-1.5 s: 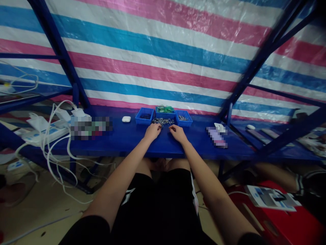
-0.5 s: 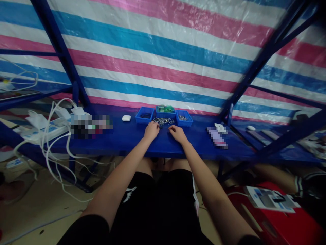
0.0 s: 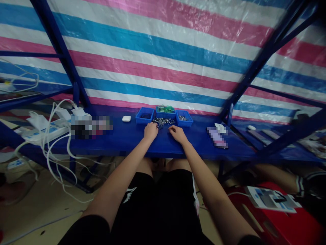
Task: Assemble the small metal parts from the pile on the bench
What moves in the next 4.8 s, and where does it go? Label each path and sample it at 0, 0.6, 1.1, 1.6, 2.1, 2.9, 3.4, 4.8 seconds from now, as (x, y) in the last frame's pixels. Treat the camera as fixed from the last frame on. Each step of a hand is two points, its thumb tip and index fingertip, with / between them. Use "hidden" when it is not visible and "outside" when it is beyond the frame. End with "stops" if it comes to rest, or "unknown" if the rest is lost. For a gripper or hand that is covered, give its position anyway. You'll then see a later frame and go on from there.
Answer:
left hand: (156, 128)/(157, 126) (163, 128)/(165, 127) (165, 131)/(167, 130) stops

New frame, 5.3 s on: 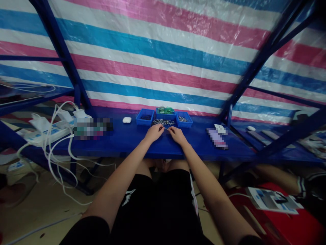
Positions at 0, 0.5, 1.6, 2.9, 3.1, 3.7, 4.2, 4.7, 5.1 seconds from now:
small silver metal part: (167, 129) (166, 129) (167, 128) (167, 130) (167, 130) (174, 123) (182, 119) hidden hidden
right hand: (169, 130)/(167, 131) (170, 130)/(167, 131) (170, 129)/(168, 130) (170, 132)/(167, 131) (170, 132)/(167, 131) (175, 128)/(173, 123) (178, 128)/(180, 119) (179, 126)/(179, 119) (173, 130)/(169, 129)

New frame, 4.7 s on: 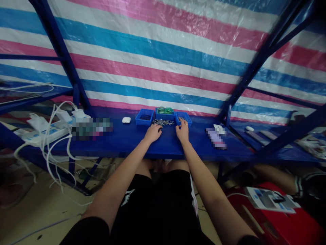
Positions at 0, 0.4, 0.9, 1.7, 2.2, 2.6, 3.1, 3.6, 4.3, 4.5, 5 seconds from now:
right hand: (178, 127)/(178, 119) (172, 131)/(169, 129) (171, 131)/(168, 131) (171, 131)/(168, 131) (171, 131)/(168, 131) (165, 134)/(165, 131) (167, 132)/(166, 133) (168, 130)/(166, 131) stops

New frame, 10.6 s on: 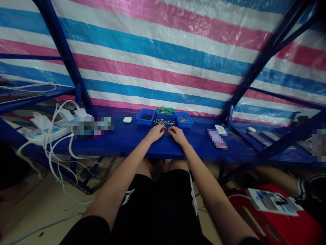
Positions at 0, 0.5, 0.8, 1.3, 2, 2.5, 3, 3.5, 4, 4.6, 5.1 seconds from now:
left hand: (164, 131)/(166, 130) (166, 129)/(166, 131) (166, 130)/(166, 130) (165, 131)/(166, 130) (166, 130)/(167, 129) (165, 131)/(166, 130) (165, 130)/(166, 130) (165, 130)/(166, 130) (165, 129)/(166, 128) (152, 119)/(150, 115) (162, 131)/(163, 128)

